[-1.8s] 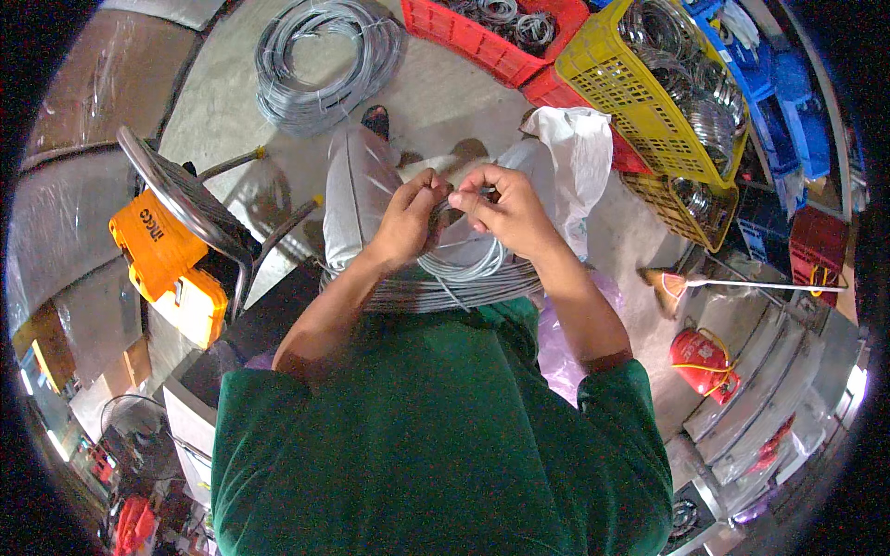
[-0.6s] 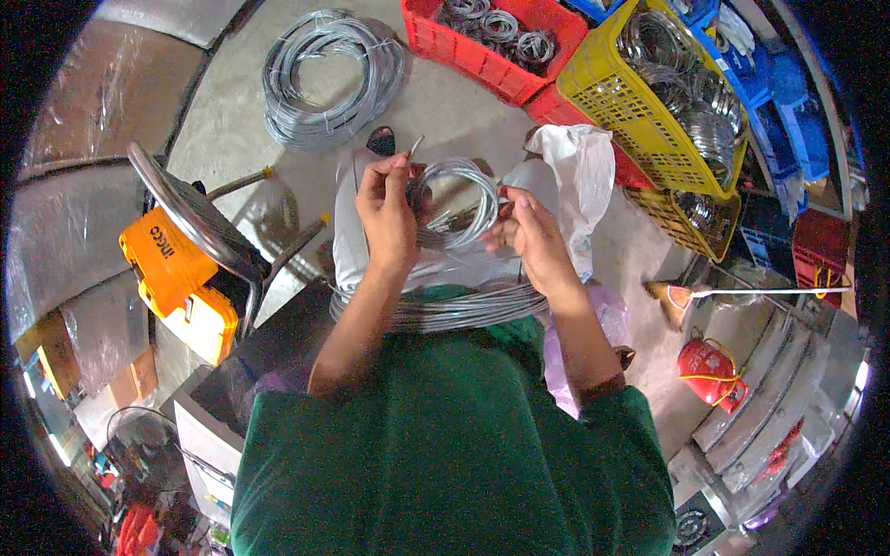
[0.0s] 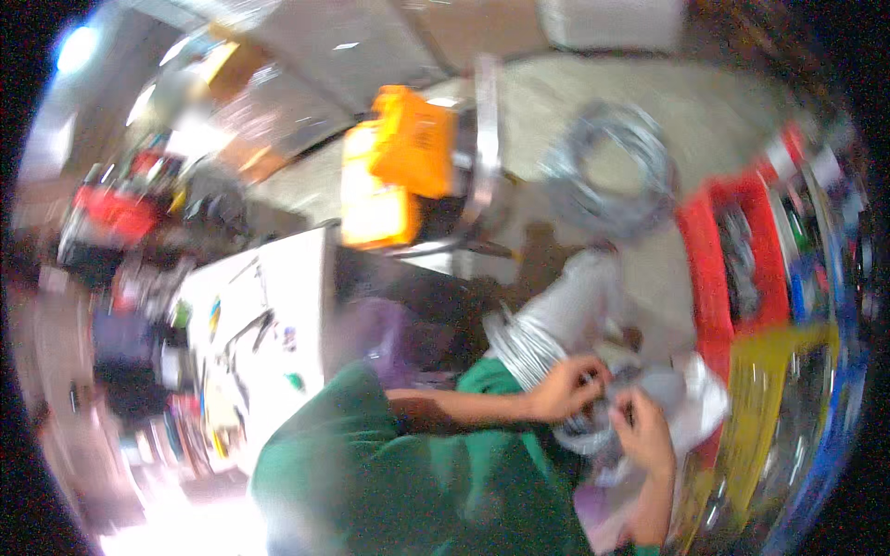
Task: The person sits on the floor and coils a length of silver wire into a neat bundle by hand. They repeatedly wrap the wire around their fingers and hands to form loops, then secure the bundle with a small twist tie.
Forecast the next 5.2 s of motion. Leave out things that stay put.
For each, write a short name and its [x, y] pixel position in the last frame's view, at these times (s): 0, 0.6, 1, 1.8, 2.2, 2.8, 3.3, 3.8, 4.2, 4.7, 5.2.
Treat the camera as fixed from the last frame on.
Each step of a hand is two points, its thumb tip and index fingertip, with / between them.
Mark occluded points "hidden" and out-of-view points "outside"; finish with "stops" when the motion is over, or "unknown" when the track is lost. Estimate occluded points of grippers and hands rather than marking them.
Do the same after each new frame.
small silver wire coil: [595, 414] [569, 407] [562, 398] [547, 412] [546, 414] [552, 414] [547, 414] [543, 419] [552, 402] [563, 402] [556, 409]
left hand: [598, 385]/[602, 380] [568, 369]/[580, 355] [561, 372]/[573, 357] [527, 387]/[546, 383] [531, 394]/[551, 389] [519, 415]/[555, 406] [511, 422]/[550, 408] [521, 416]/[547, 405] [546, 374]/[557, 368] [555, 377]/[559, 372] [535, 406]/[556, 394]
right hand: [613, 413]/[620, 403] [581, 387]/[585, 377] [575, 386]/[579, 378] [566, 389]/[569, 382] [558, 406]/[572, 395] [560, 424]/[573, 418] [557, 419]/[568, 412] [563, 425]/[572, 417] [571, 401]/[581, 391] [572, 408]/[583, 396] [565, 414]/[575, 408]

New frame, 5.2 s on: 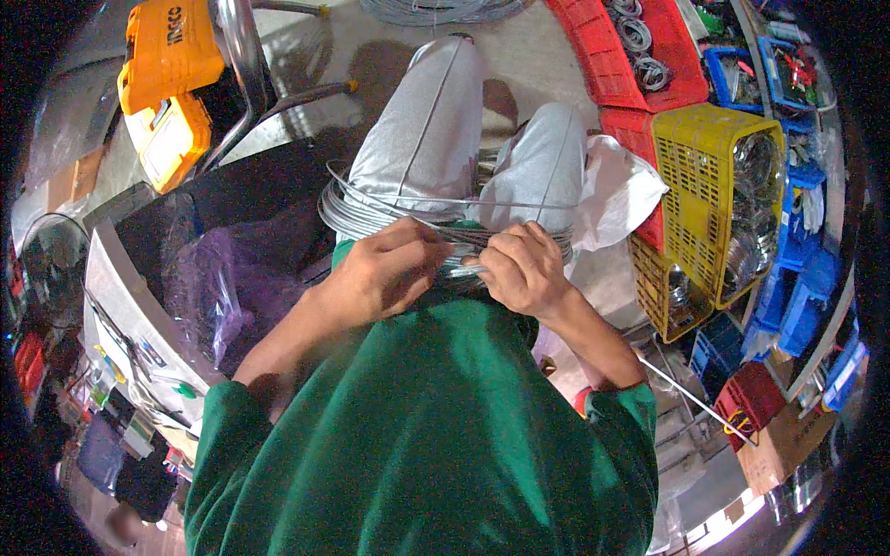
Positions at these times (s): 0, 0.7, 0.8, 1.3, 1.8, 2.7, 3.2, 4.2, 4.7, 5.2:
small silver wire coil: [459, 270] [457, 262] [458, 255] [455, 258] [462, 267] [460, 273] [461, 270] [494, 248] [511, 225] [527, 205]
left hand: [428, 279]/[448, 253] [434, 271]/[442, 266] [432, 258]/[437, 252] [430, 249]/[436, 239] [434, 265]/[443, 259] [423, 276]/[448, 257] [418, 284]/[449, 265] [503, 216]/[510, 184] [500, 166]/[506, 206] [487, 134]/[527, 176]
right hand: [475, 267]/[484, 258] [474, 261]/[483, 244] [473, 260]/[484, 244] [468, 263]/[489, 250] [473, 281]/[495, 264] [472, 274]/[495, 259] [474, 274]/[494, 258] [525, 182]/[525, 203] [545, 162]/[544, 184] [569, 122]/[565, 151]

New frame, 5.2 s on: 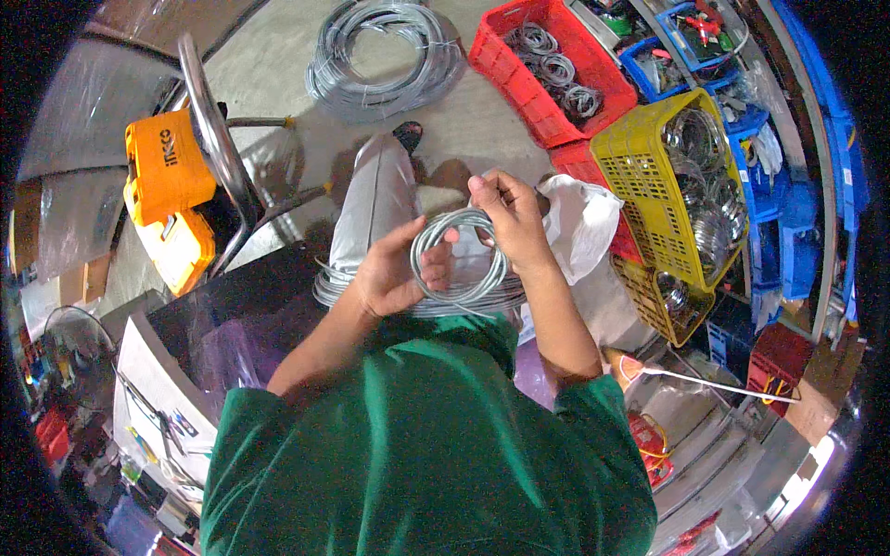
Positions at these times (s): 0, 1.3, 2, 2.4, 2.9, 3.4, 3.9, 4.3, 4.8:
small silver wire coil: [459, 257] [406, 180] [427, 236] [456, 326] [461, 353] [476, 366] stops
left hand: [416, 212]/[452, 235] [349, 171]/[371, 193] [389, 259]/[409, 265] [394, 306]/[395, 272] [435, 349]/[453, 337] [459, 356]/[477, 339] [465, 361]/[478, 339] [475, 361]/[481, 345] [471, 368]/[476, 349]
right hand: [472, 182]/[479, 205] [477, 226]/[480, 226] [501, 219]/[483, 224] [498, 267]/[480, 263] [489, 337]/[486, 304] [505, 363]/[504, 350] [508, 363]/[510, 336] [498, 375]/[503, 356] [492, 384]/[495, 369]

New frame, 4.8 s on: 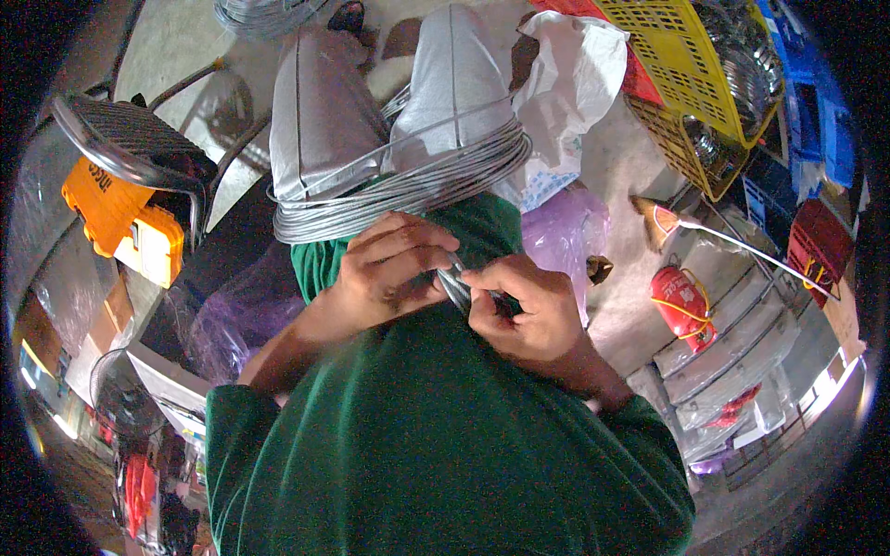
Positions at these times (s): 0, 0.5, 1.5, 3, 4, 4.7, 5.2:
small silver wire coil: [456, 286] [453, 286] [458, 286] [465, 253] [471, 260] [483, 240] [480, 236]
left hand: [449, 284]/[447, 261] [437, 290]/[445, 261] [437, 301]/[452, 266] [453, 264]/[466, 243] [456, 272]/[459, 252] [468, 254]/[471, 221] [469, 249]/[476, 219]
right hand: [476, 306]/[477, 285] [476, 291]/[464, 274] [483, 289]/[474, 277] [503, 273]/[478, 254] [479, 259]/[486, 258] [515, 232]/[511, 215] [507, 226]/[496, 216]

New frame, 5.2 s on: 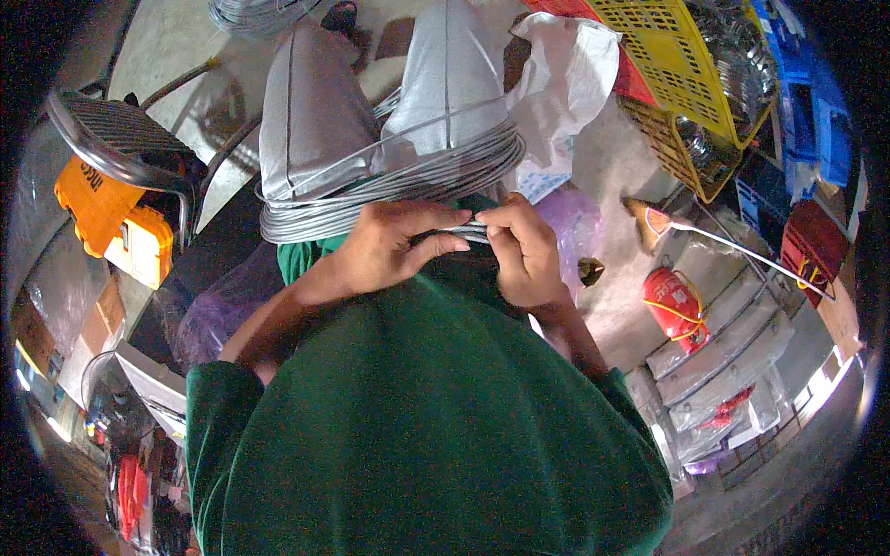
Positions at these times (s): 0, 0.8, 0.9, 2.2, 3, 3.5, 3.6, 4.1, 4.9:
small silver wire coil: [469, 236] [459, 251] [459, 252] [441, 227] [425, 80] hidden hidden hidden hidden
left hand: [457, 249]/[464, 219] [432, 228]/[443, 216] [432, 230]/[444, 221] [437, 206]/[437, 183] [331, 126]/[331, 109] [352, 193]/[346, 174] [351, 191]/[348, 177] [350, 196]/[351, 180] [295, 186]/[289, 174]
right hand: [496, 226]/[484, 215] [494, 241]/[487, 230] [493, 242]/[487, 231] [457, 202]/[460, 175] [426, 44]/[429, 43] [495, 40]/[495, 41] [486, 71]/[490, 66] [420, 174]/[423, 156] [385, 171]/[392, 148]

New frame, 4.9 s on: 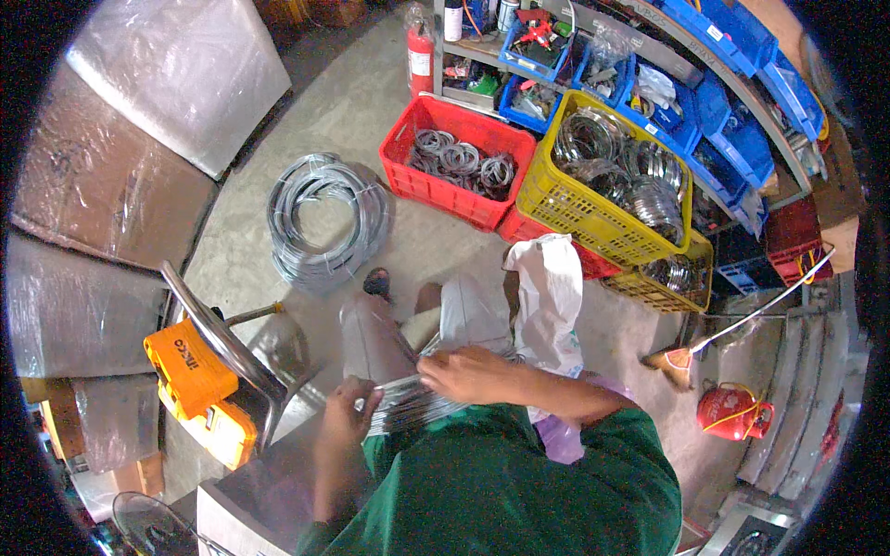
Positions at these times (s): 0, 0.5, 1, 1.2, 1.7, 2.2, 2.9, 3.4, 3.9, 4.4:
long loose silver wire: hidden [362, 193] [322, 292] [353, 303] [336, 251] [355, 335] [355, 330] [348, 338] [346, 332] [341, 332]
left hand: [379, 396]/[375, 389] [281, 371]/[299, 381] [305, 300]/[300, 311] [302, 321]/[297, 330] [268, 348]/[279, 367] [347, 338]/[367, 344] [328, 345]/[335, 338] [333, 352]/[332, 330] [332, 354]/[329, 339] [338, 355]/[358, 353]
right hand: [433, 383]/[435, 371] [455, 139]/[473, 116] [344, 310]/[333, 271] [397, 298]/[403, 287] [458, 237]/[467, 203] [379, 357]/[354, 312] [388, 329]/[388, 324] [373, 332]/[363, 322] [367, 338]/[354, 318] [348, 320]/[341, 314]

